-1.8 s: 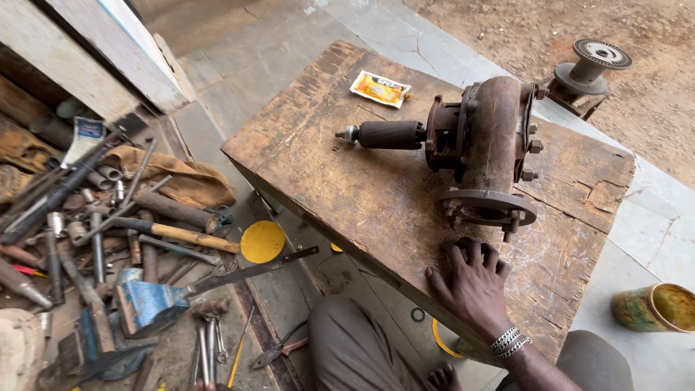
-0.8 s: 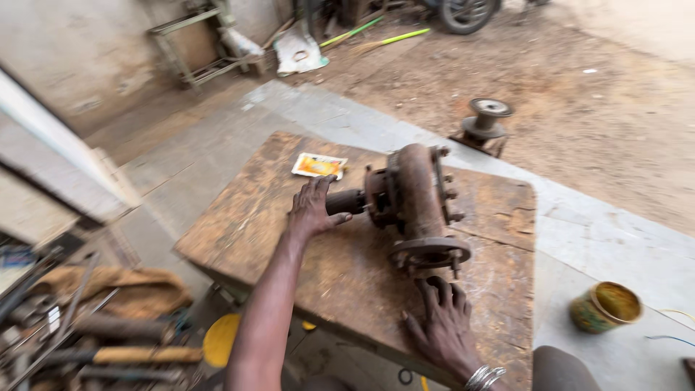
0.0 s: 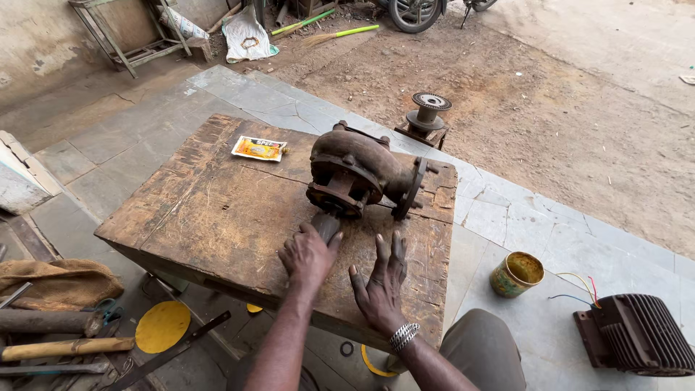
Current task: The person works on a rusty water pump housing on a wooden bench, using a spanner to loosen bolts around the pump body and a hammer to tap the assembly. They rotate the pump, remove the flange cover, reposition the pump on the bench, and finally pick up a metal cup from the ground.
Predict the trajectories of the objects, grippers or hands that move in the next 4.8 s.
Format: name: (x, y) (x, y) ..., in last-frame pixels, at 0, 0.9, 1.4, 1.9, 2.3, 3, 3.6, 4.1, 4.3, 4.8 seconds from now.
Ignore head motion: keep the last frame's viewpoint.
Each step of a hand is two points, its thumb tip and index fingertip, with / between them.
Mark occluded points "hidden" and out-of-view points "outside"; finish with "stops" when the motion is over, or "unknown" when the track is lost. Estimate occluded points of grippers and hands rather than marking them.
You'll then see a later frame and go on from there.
rusty water pump with rotor shaft: (347, 179) (340, 176) (350, 191) (315, 193) (300, 215) (299, 211) (259, 193) (255, 183) (269, 182) (265, 193)
left hand: (341, 238)/(304, 227) (425, 187)/(442, 157) (403, 177)/(414, 172) (355, 133)/(350, 124) (314, 197)/(289, 180) (295, 202)/(286, 186) (251, 170)/(224, 164) (236, 172)/(209, 163) (262, 168)/(238, 154) (251, 162)/(230, 155)
right hand: (353, 269)/(381, 235) (371, 282)/(387, 250) (438, 272)/(442, 251) (410, 264)/(440, 244) (390, 253)/(410, 235) (357, 267)/(371, 230) (359, 216)/(352, 192) (346, 170)/(333, 151) (362, 183)/(350, 165) (345, 227)/(346, 202)

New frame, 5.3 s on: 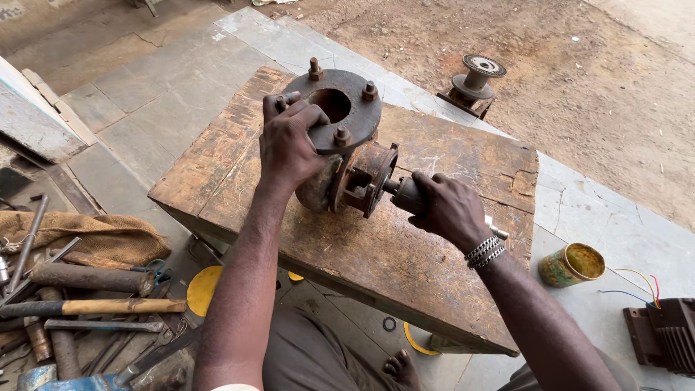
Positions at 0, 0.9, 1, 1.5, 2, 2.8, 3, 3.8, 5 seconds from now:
rusty water pump with rotor shaft: (347, 168) (361, 176) (360, 175) (356, 176) (333, 177) (229, 150) (234, 152) (247, 142) (275, 164)
left hand: (352, 135)/(322, 127) (358, 172)/(347, 152) (357, 173)/(346, 152) (351, 182)/(346, 156) (319, 192)/(322, 160) (235, 141)/(214, 115) (234, 150)/(214, 104) (251, 145)/(232, 88) (432, 390)/(442, 375)
right hand: (411, 221)/(416, 178) (400, 248)/(413, 188) (400, 247)/(414, 188) (408, 240)/(427, 198) (390, 243)/(404, 198) (302, 205)/(310, 161) (304, 210)/(316, 157) (306, 197)/(318, 156) outside

